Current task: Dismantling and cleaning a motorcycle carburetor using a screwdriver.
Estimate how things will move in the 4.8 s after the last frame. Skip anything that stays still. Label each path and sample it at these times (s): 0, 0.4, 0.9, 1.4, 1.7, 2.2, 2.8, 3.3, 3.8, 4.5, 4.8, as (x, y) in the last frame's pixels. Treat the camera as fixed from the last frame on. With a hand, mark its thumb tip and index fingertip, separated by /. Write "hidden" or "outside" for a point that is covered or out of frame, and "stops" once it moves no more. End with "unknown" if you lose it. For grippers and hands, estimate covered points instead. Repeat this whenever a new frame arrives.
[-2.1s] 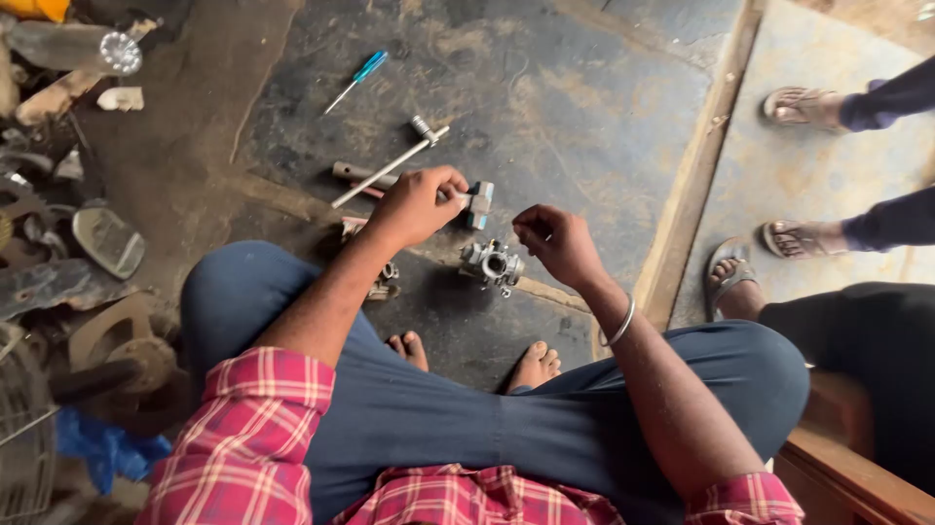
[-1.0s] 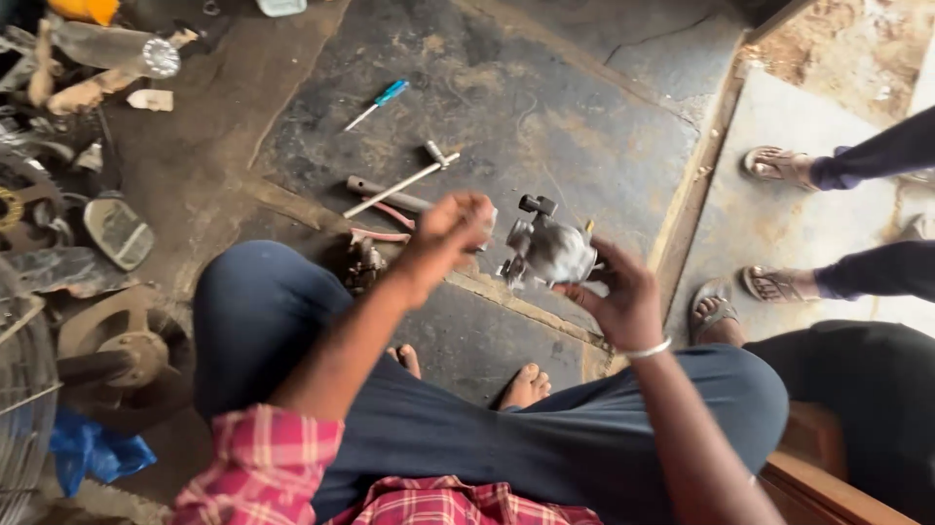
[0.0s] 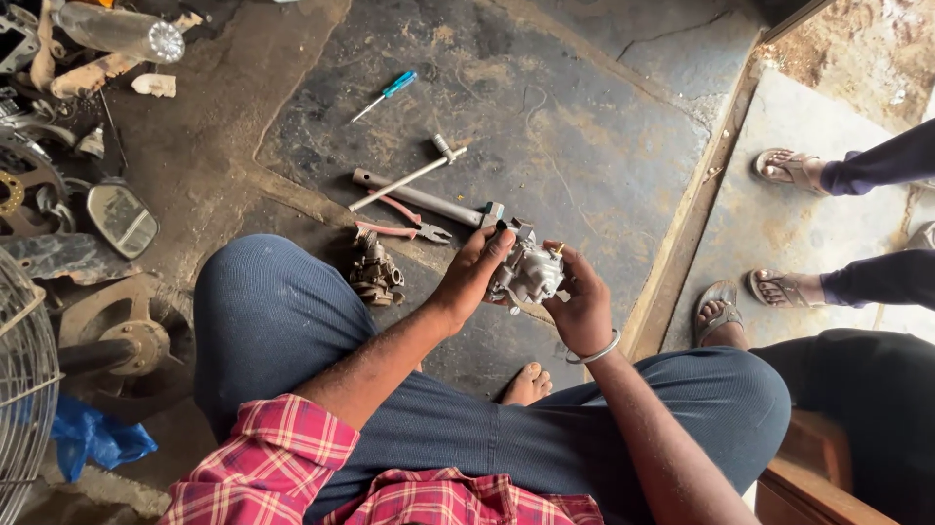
silver carburetor: (529, 270) (514, 262) (518, 268) (528, 266) (526, 269) (540, 251) (494, 254) (491, 269) (489, 274) (198, 135) (264, 148)
left hand: (504, 233)/(512, 236) (482, 222)/(513, 244) (505, 238)/(492, 229) (503, 232)/(500, 248) (501, 231)/(500, 262) (507, 248)/(522, 233) (454, 222)/(497, 222) (459, 212)/(527, 230) (455, 212)/(526, 232) (90, 139)/(212, 94) (157, 132)/(248, 108)
right hand: (533, 293)/(547, 245) (525, 294)/(549, 247) (519, 316)/(538, 255) (529, 313)/(555, 249) (526, 309)/(557, 250) (553, 276)/(577, 251) (521, 301)/(530, 283) (514, 315)/(526, 294) (505, 334)/(528, 297) (495, 272)/(499, 258) (431, 180)/(432, 151)

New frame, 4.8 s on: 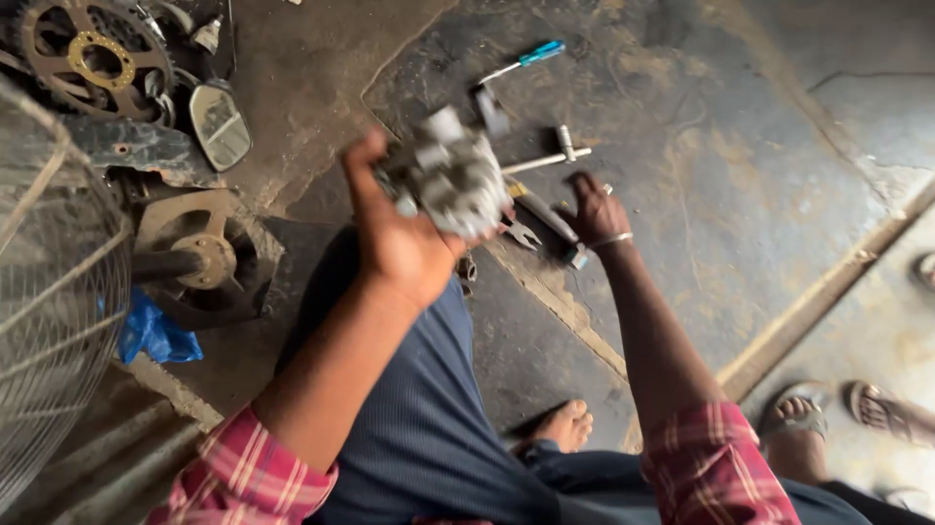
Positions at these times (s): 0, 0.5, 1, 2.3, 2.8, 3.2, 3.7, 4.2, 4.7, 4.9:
silver carburetor: (450, 175) (477, 241) (583, 255) (624, 304) (624, 305) (622, 299) (616, 286) stops
blue-handled screwdriver: (523, 61) (517, 91) (685, 195) (723, 434) (725, 432) (717, 405) (672, 396) (676, 392) stops
left hand: (361, 135)/(447, 126) (404, 198)/(460, 197) (533, 200)/(577, 215) (603, 258)/(626, 262) (607, 261)/(628, 264) (602, 255)/(622, 261) (591, 247)/(612, 254) (602, 257)/(602, 243) stops
right hand: (555, 209)/(568, 181) (536, 74)/(535, 62) (690, 210)/(697, 207) (756, 438)/(731, 439) (766, 436)/(737, 443) (777, 443)/(739, 451) (711, 460)/(719, 436) (709, 452)/(717, 428) (708, 455)/(718, 433) (697, 447)/(711, 426)

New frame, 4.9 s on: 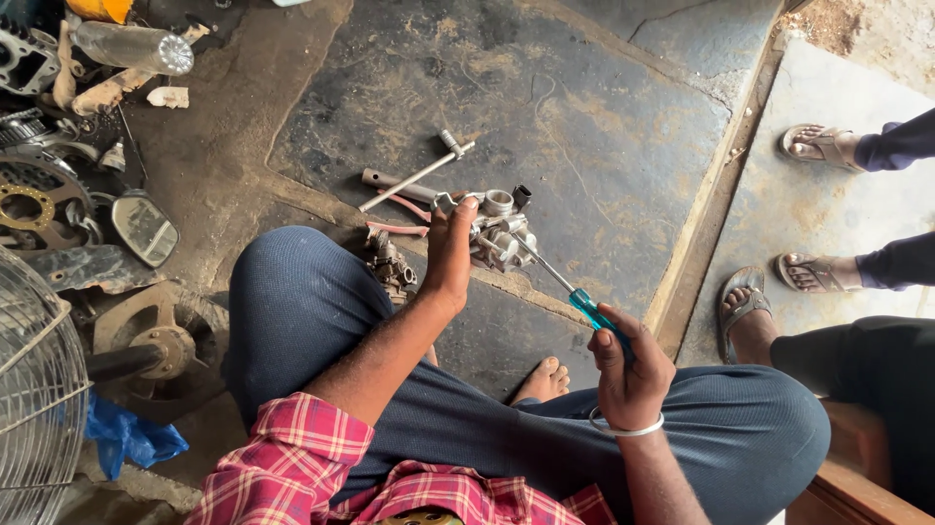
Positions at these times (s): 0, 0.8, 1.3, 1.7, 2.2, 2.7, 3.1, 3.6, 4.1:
blue-handled screwdriver: (576, 295) (575, 295) (571, 294) (576, 311) (568, 304) (558, 317) (553, 306) (568, 286) (571, 297)
left hand: (468, 205)/(469, 195) (467, 206)/(462, 187) (462, 203)/(458, 184) (478, 212)/(459, 172) (489, 214)/(472, 168) (502, 220)/(483, 189) (501, 225)/(482, 197) (473, 206)/(476, 208) (485, 209)/(473, 201)
right hand: (597, 332)/(606, 310) (608, 326)/(594, 306) (604, 324)/(587, 309) (611, 325)/(571, 330) (571, 332)/(580, 304) (573, 314)/(547, 319) (546, 320)/(558, 298) (602, 298)/(579, 288) (581, 313)/(582, 290)

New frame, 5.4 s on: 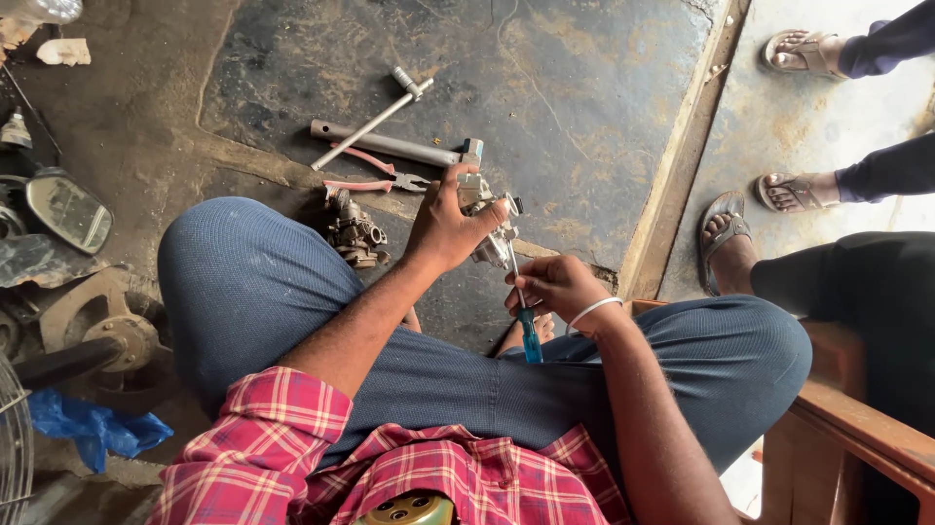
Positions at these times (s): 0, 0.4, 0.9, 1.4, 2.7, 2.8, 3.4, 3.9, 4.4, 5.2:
silver carburetor: (494, 226) (490, 240) (488, 236) (460, 190) (455, 184) (454, 186) (456, 188) (458, 188) (455, 192) (492, 215)
blue-handled screwdriver: (523, 309) (526, 317) (520, 327) (573, 263) (518, 267) (518, 267) (519, 270) (506, 283) (516, 269) (535, 292)
left hand: (505, 209)/(470, 166) (506, 220)/(467, 185) (496, 205)/(465, 184) (441, 157)/(431, 168) (433, 154)/(416, 151) (434, 155)/(416, 151) (436, 161)/(416, 150) (433, 170)/(425, 137) (439, 161)/(411, 161) (481, 194)/(452, 176)
right hand: (517, 276)/(509, 282) (502, 300)/(516, 302) (500, 285)/(507, 299) (548, 282)/(574, 236) (514, 282)/(521, 260) (514, 281)/(521, 260) (515, 280)/(520, 261) (525, 274)/(501, 291) (504, 280)/(525, 249) (510, 283)/(502, 289)

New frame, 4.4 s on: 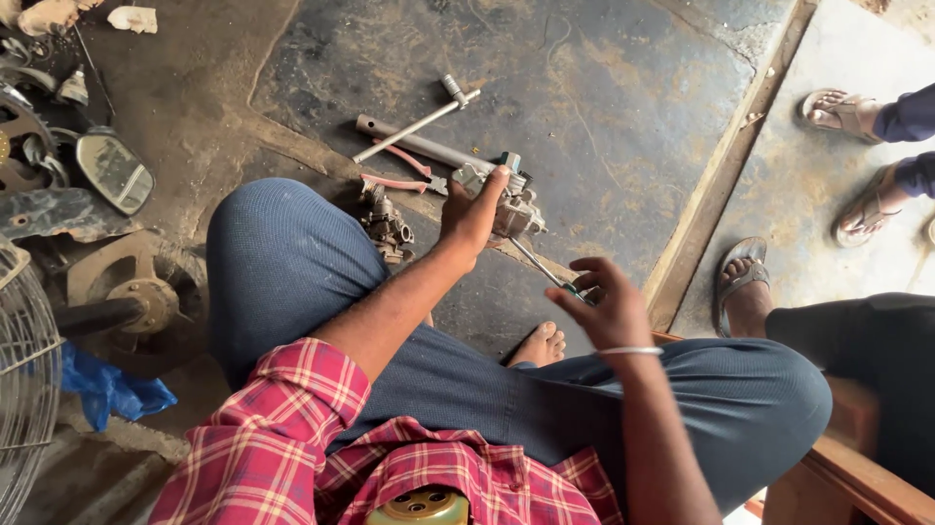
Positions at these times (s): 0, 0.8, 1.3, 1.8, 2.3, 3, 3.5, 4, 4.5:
silver carburetor: (510, 201) (542, 229) (562, 238) (576, 253) (586, 251) stops
blue-handled screwdriver: (562, 284) (571, 311) (584, 333) (595, 339) (598, 347) (612, 340) (620, 345) stops
left hand: (503, 170)/(469, 165) (536, 207)/(509, 185) (575, 226)/(550, 189) (585, 237)/(563, 202) (589, 235)/(568, 199) stops
right hand: (550, 294)/(573, 266) (548, 298)/(537, 303) (553, 315)/(569, 318) (572, 329)/(585, 329) (591, 325)/(577, 332) (595, 324)/(600, 324) (601, 321)/(591, 319) (606, 326)/(591, 330) (601, 327)/(597, 332)

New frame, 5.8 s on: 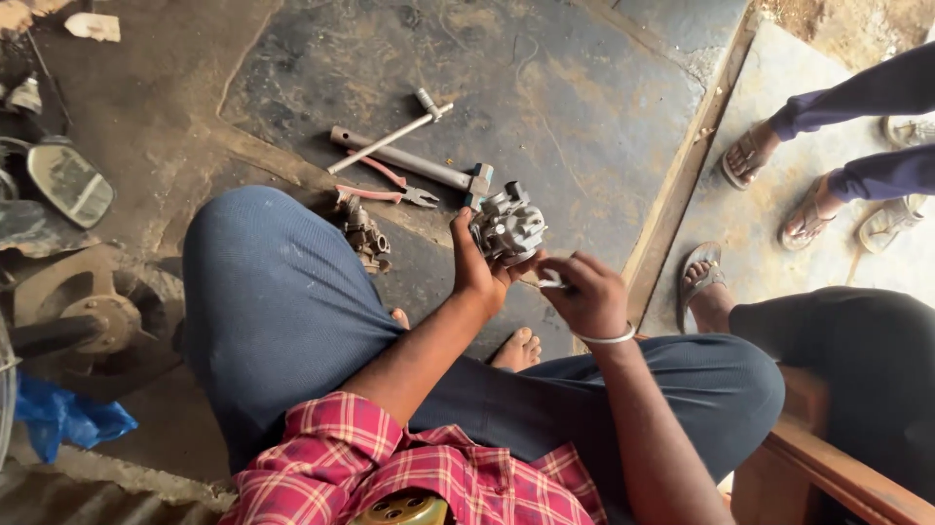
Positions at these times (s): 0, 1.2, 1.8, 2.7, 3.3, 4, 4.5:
silver carburetor: (508, 229) (505, 225) (429, 165) (467, 171) (513, 196) stops
blue-handled screwdriver: (552, 284) (605, 277) (527, 241) (622, 209) (683, 214) (647, 245) (606, 237)
left hand: (463, 208)/(512, 208) (456, 204)/(514, 212) (364, 141)/(431, 141) (414, 146)/(459, 149) (463, 166)/(536, 178) (467, 175)/(499, 171) (469, 178)/(492, 170)
right hand: (545, 276)/(547, 259) (615, 242)/(595, 244) (507, 247)/(514, 241) (616, 230)/(627, 202) (743, 229)/(737, 218) (703, 286)/(746, 264) (647, 275)/(681, 254)

